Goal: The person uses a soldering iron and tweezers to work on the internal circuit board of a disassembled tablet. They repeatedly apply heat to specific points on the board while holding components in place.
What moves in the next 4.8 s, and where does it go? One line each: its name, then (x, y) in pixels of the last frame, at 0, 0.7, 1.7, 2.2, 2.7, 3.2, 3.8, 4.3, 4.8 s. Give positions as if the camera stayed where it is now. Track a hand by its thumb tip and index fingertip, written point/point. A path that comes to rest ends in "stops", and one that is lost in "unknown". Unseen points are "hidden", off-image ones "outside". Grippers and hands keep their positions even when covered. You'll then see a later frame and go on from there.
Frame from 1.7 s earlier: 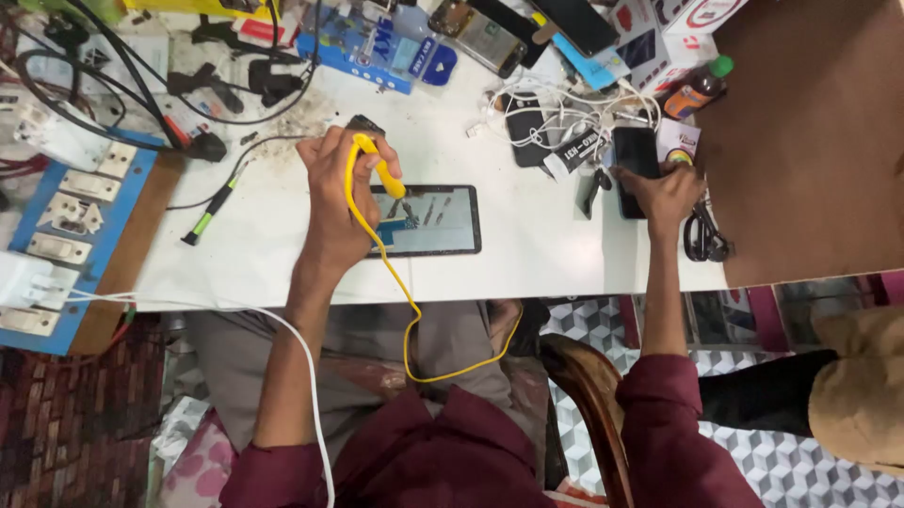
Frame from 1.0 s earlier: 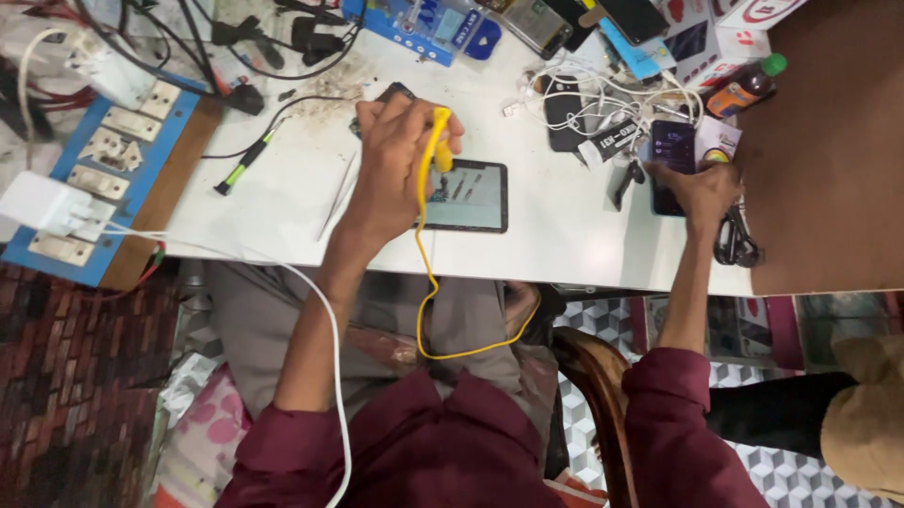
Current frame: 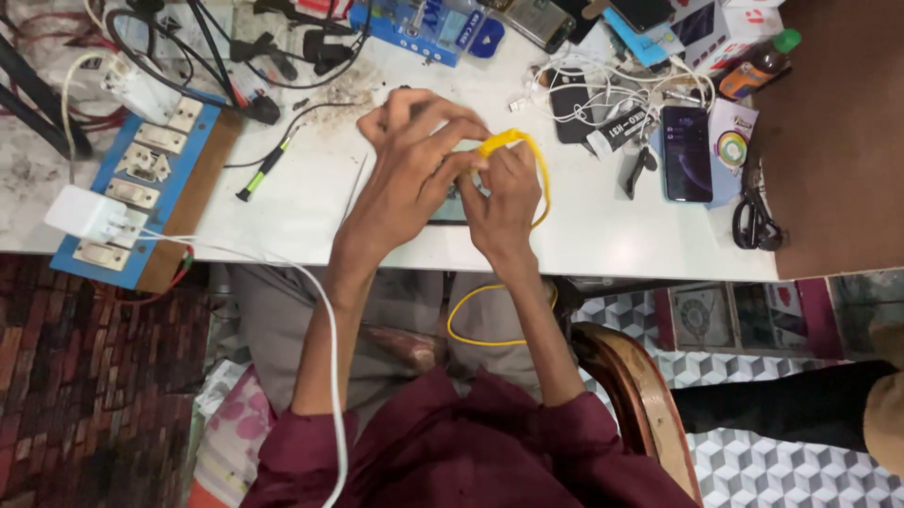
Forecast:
yellow soldering iron: (494, 144) (543, 186) (553, 202) (555, 204) (553, 206) (550, 211) (550, 211) (549, 209) (536, 213)
metal tweezers: (353, 188) (353, 188) (341, 187) (354, 203) (350, 211) (361, 199) (362, 203) (357, 190) (357, 198)
blue circuit board: (425, 208) (425, 208) (425, 208) (425, 208) (425, 208) (413, 192) (415, 196) (412, 204) (413, 211)
left hand: (481, 163)/(483, 143) (356, 216)/(342, 205) (334, 246)/(328, 220) (341, 247)/(341, 235) (345, 241)/(343, 242) (369, 211)/(370, 229) (362, 210)/(357, 212) (365, 196)/(359, 200) (378, 213)/(368, 215)
right hand: (460, 167)/(472, 166) (508, 171)/(509, 191) (540, 186)/(527, 198) (544, 185)/(530, 200) (543, 189)/(530, 203) (537, 193)/(526, 203) (535, 193)/(527, 206) (533, 193)/(525, 206) (518, 197)/(519, 205)

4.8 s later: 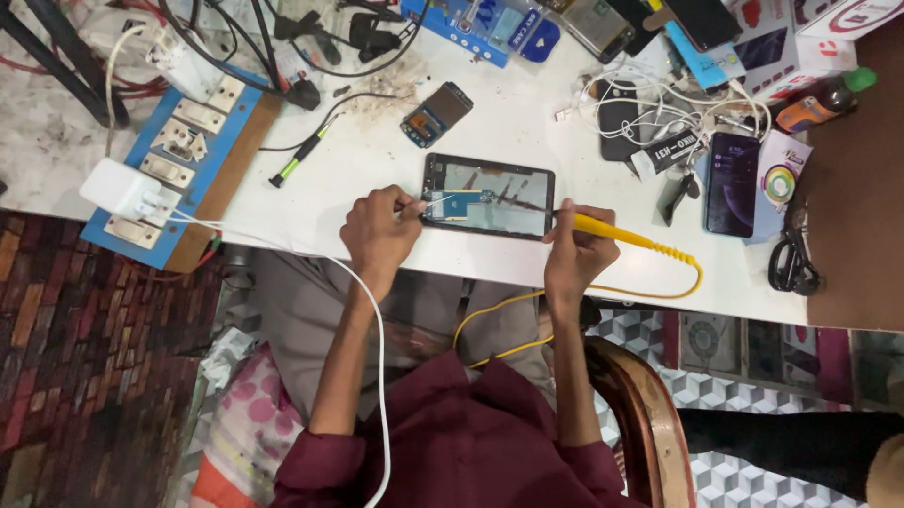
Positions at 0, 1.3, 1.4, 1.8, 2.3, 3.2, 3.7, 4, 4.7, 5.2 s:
yellow soldering iron: (588, 223) (600, 225) (600, 223) (598, 224) (600, 229) (597, 229) (609, 225) (611, 231) (616, 230) (631, 241)
metal tweezers: (420, 206) (432, 207) (433, 205) (436, 200) (435, 202) (437, 204) stops
blue circuit board: (453, 205) (461, 208) (461, 206) (459, 206) (458, 209) (461, 209) stops
left hand: (419, 205)/(408, 206) (422, 212)/(416, 211) (423, 211)/(417, 210) (431, 203)/(415, 211) (433, 202)/(414, 208) (434, 206)/(418, 208) (442, 203)/(423, 204) (446, 205)/(424, 214) stops
right hand: (571, 204)/(570, 212) (586, 206)/(580, 213) (582, 205)/(579, 213) (580, 206)/(580, 214) (588, 209)/(583, 218) (586, 211)/(581, 220) (588, 207)/(593, 212) (588, 210)/(594, 217) (604, 209)/(589, 218) (625, 221)/(604, 224)

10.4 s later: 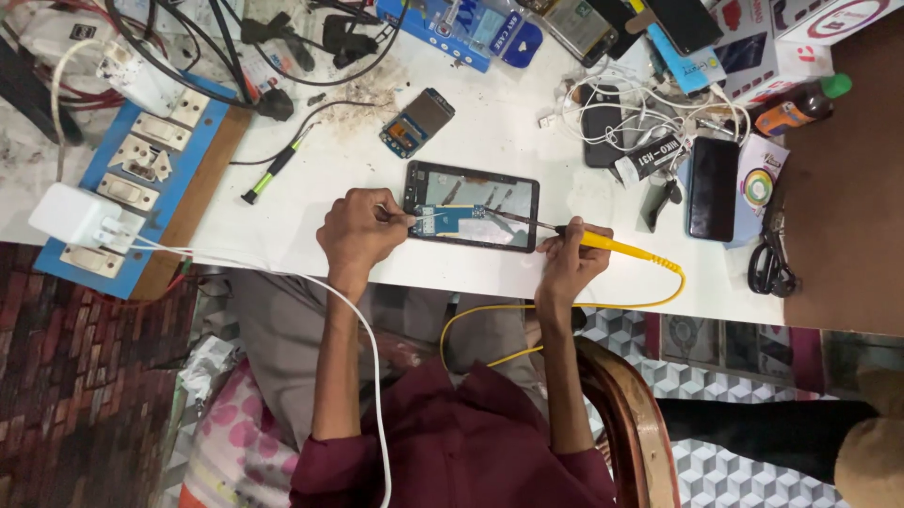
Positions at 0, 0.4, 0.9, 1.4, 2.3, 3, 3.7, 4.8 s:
yellow soldering iron: (593, 238) (593, 238) (592, 239) (593, 237) (592, 238) (585, 233) (554, 182) (559, 119)
metal tweezers: (417, 217) (416, 215) (417, 218) (416, 218) (416, 216) (415, 212) (390, 182) (361, 213)
left hand: (411, 222)/(400, 220) (410, 218)/(396, 219) (410, 222)/(399, 222) (410, 222)/(398, 222) (410, 220)/(400, 219) (408, 216)/(400, 216) (381, 217)/(379, 192) (566, 155)/(566, 133)
right hand: (579, 220)/(575, 230) (581, 219)/(576, 231) (580, 220)/(574, 232) (583, 219)/(577, 232) (582, 220)/(577, 231) (570, 213)/(569, 225) (525, 174)/(535, 180) (488, 224)/(547, 143)

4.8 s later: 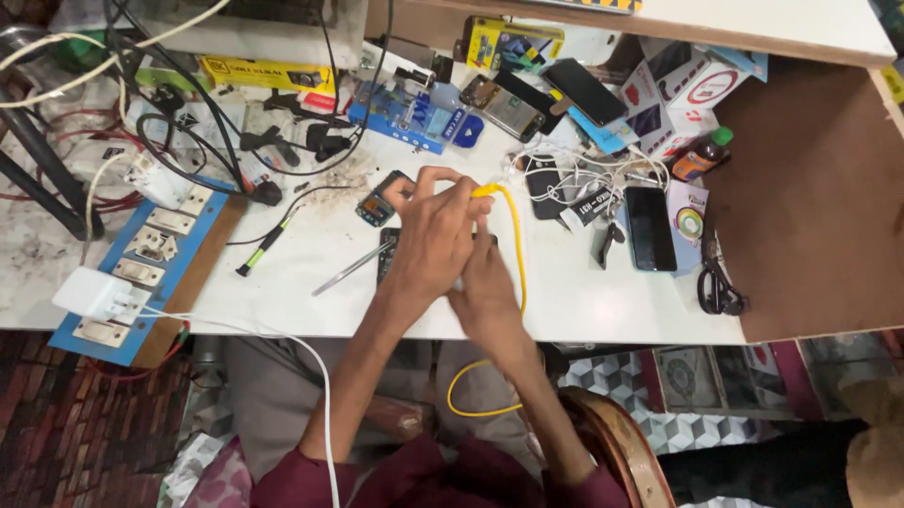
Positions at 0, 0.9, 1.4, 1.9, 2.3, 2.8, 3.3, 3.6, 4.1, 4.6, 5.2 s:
yellow soldering iron: (482, 192) (454, 207) (443, 224) (445, 221) (442, 215) (447, 206) (430, 210) (424, 219) (411, 235) (413, 232) (435, 229)
left hand: (484, 214)/(483, 199) (453, 207)/(455, 198) (442, 220)/(442, 212) (442, 227)/(445, 224) (442, 208)/(452, 210) (444, 199)/(456, 211) (430, 201)/(438, 210) (419, 206)/(432, 212) (406, 210)/(421, 220) (401, 206)/(414, 213) (432, 201)/(449, 209)
right hand: (442, 280)/(481, 212) (464, 249)/(512, 203) (456, 211)/(501, 175) (445, 215)/(484, 189) (441, 224)/(472, 208) (444, 235)/(468, 227) (472, 276)/(489, 280) (518, 386)/(527, 385) (601, 359)/(595, 373) (578, 346)/(577, 361) (546, 324)/(541, 320)

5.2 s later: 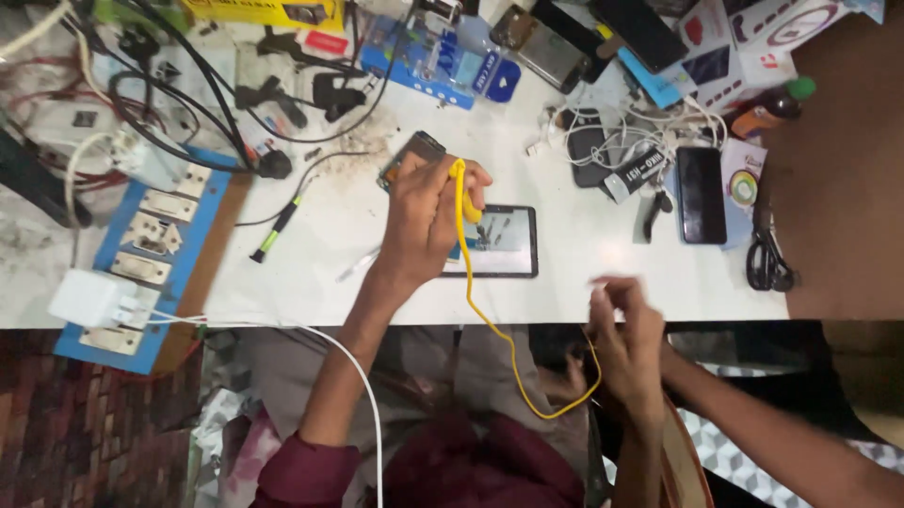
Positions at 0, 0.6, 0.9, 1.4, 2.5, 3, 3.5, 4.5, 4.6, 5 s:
yellow soldering iron: (469, 206) (547, 208) (586, 240) (584, 241) (581, 240) (585, 228) (585, 228) (581, 333) (560, 326) (563, 321)
metal tweezers: (356, 265) (376, 244) (384, 234) (372, 232) (366, 302) (379, 296) (383, 293) (363, 296) (354, 284) (355, 289)
left hand: (465, 174)/(484, 178) (400, 242)/(374, 198) (360, 257)/(352, 242) (346, 254)/(350, 251) (338, 317)/(332, 321) (344, 308)/(346, 309) (355, 309)/(354, 309) (333, 301)/(329, 308) (327, 300)/(321, 303) (337, 304)/(332, 311)
right hand: (588, 294)/(580, 289) (517, 204)/(526, 220) (565, 225)/(569, 237) (596, 229)/(578, 236) (582, 229)/(569, 239) (591, 216)/(576, 227) (597, 215)/(579, 223) (580, 325)/(590, 314) (606, 384)/(604, 372) (699, 361)/(698, 354)

